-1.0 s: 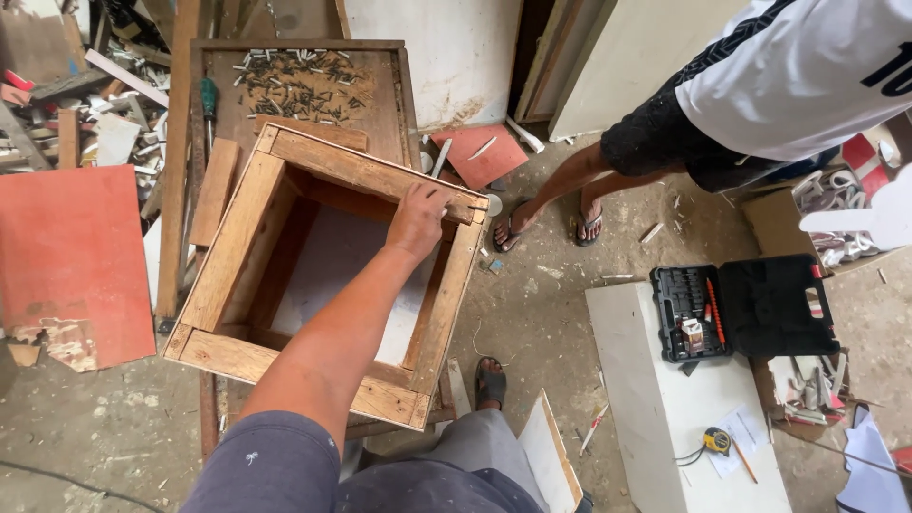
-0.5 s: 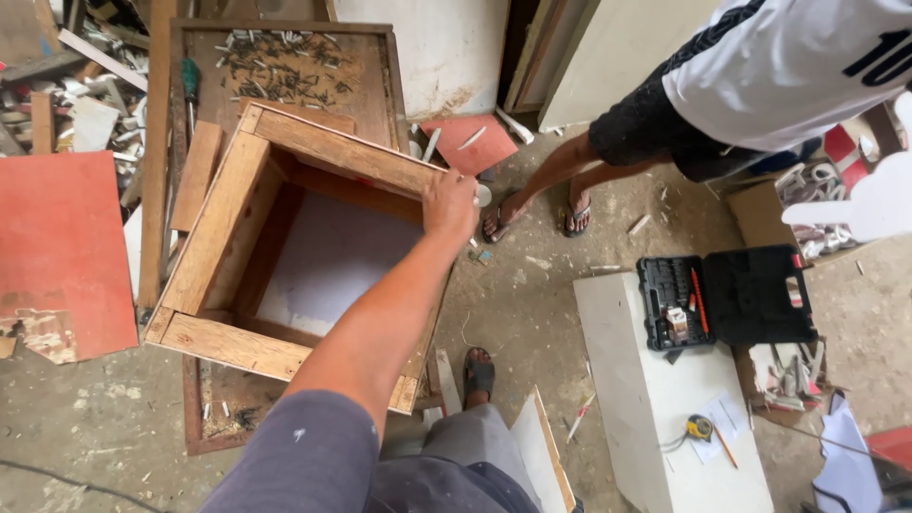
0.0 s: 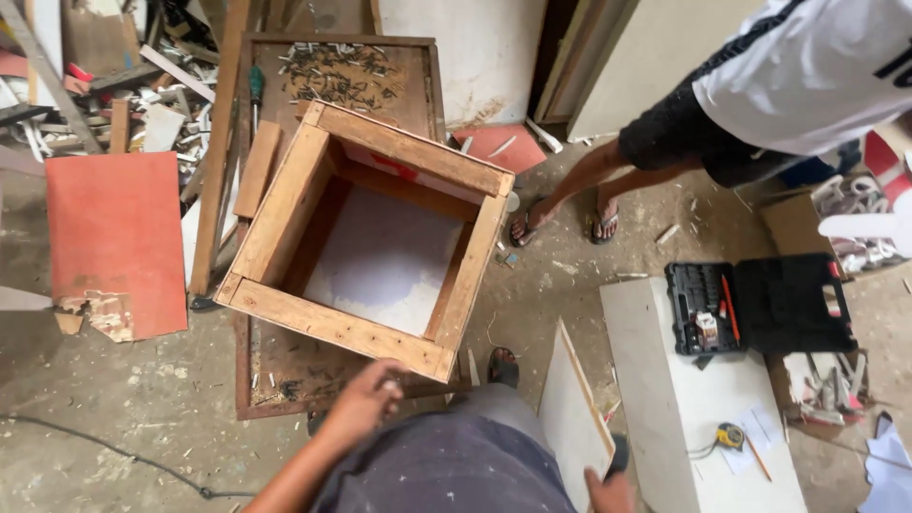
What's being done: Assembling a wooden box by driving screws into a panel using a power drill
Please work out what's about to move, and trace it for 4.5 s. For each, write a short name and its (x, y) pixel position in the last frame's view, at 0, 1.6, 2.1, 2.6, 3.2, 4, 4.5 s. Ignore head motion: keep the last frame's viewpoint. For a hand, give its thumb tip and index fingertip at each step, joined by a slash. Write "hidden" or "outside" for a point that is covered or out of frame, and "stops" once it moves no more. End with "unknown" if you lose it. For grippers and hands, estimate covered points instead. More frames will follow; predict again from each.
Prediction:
open wooden box: (368, 239) (367, 226) (345, 269) (340, 289) (345, 290) (345, 290) (340, 298)
white square panel: (574, 416) hidden (635, 322) (575, 213) (532, 230) (263, 68) (263, 100)
yellow and black power drill: hidden hidden (627, 438) (638, 361) (652, 296) (611, 305) (504, 225)
left hand: (392, 389)/(409, 374) (471, 219)/(467, 228) (437, 312)/(443, 302) (458, 309)/(475, 294) (508, 221)/(493, 230) (294, 194)/(300, 187) (242, 356)/(240, 343)

